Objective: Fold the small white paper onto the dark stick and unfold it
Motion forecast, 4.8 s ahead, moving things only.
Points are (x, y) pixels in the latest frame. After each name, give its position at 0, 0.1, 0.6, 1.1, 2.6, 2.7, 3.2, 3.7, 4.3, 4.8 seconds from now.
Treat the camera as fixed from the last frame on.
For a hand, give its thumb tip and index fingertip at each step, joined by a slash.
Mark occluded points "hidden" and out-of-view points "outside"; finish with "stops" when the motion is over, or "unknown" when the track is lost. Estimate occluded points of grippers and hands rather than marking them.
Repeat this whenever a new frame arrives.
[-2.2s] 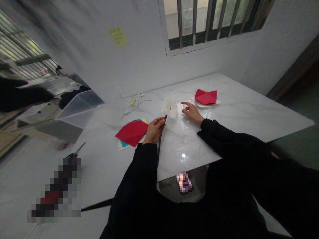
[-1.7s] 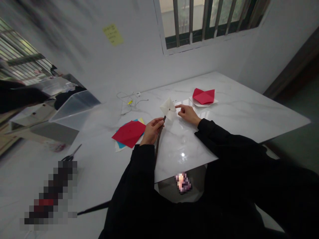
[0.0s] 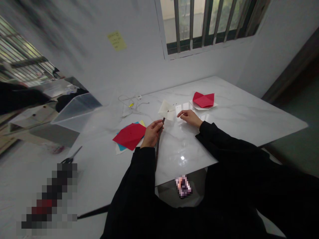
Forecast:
right hand: (182, 117)/(178, 118) (183, 117)/(178, 114) (183, 117)/(180, 110) (183, 117)/(180, 103) (178, 129)/(178, 134) (178, 124)/(177, 127) (181, 117)/(183, 102) (181, 119)/(178, 120) (179, 118)/(177, 112) (182, 117)/(177, 109)

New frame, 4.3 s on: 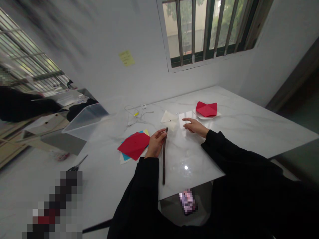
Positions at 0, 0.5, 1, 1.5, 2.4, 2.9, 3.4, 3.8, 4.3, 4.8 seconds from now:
small white paper: (169, 120) (176, 123) (173, 121) (162, 117) (163, 127) (161, 128) (162, 127) (166, 126) (164, 130) (164, 131)
long dark stick: (164, 157) (164, 159) (164, 157) (168, 153) (178, 161) (177, 161) (169, 167) (166, 165) (162, 174) (161, 174)
tiny dark pin: (170, 120) (176, 123) (173, 121) (162, 117) (163, 127) (162, 128) (164, 125) (166, 125) (165, 130) (168, 131)
left hand: (168, 133)/(166, 130) (172, 136)/(171, 132) (170, 134)/(168, 130) (164, 131)/(164, 127) (162, 128)/(162, 125) (161, 127)/(162, 125) (163, 128)/(162, 127) (157, 127)/(158, 131) (164, 129)/(163, 129) (167, 129)/(166, 130)
right hand: (184, 127)/(181, 121) (186, 126)/(182, 118) (185, 135)/(182, 137) (172, 138)/(172, 141) (169, 153)/(173, 158) (168, 130)/(168, 134) (170, 129)/(170, 131) (172, 128)/(173, 129) (171, 128)/(171, 121) (169, 132)/(169, 131)

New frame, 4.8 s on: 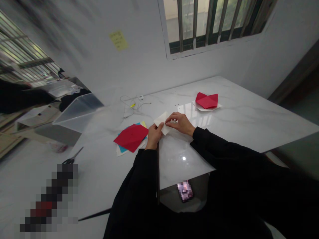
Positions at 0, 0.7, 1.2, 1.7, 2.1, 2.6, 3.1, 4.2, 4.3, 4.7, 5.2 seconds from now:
small white paper: (161, 123) (163, 123) (163, 121) (164, 122) (163, 122) (167, 122) (166, 121) (169, 119) (167, 120) stops
tiny dark pin: (165, 123) (174, 117) (176, 121) (174, 118) (177, 111) hidden hidden hidden hidden hidden hidden
left hand: (164, 122)/(164, 122) (158, 119)/(160, 124) (155, 118)/(159, 124) (155, 118)/(160, 123) (155, 118)/(160, 124) (163, 120)/(162, 122) (158, 120)/(158, 126) (161, 120)/(161, 124) (159, 118)/(161, 123) (154, 119)/(160, 124) unknown
right hand: (166, 124)/(166, 123) (175, 117)/(175, 118) (177, 122)/(176, 122) (175, 118)/(173, 119) (179, 112)/(177, 112) (174, 119)/(172, 117) (178, 118)/(175, 113) (177, 114)/(176, 112) (175, 115)/(174, 115) (176, 113)/(175, 119) (175, 116)/(172, 117)

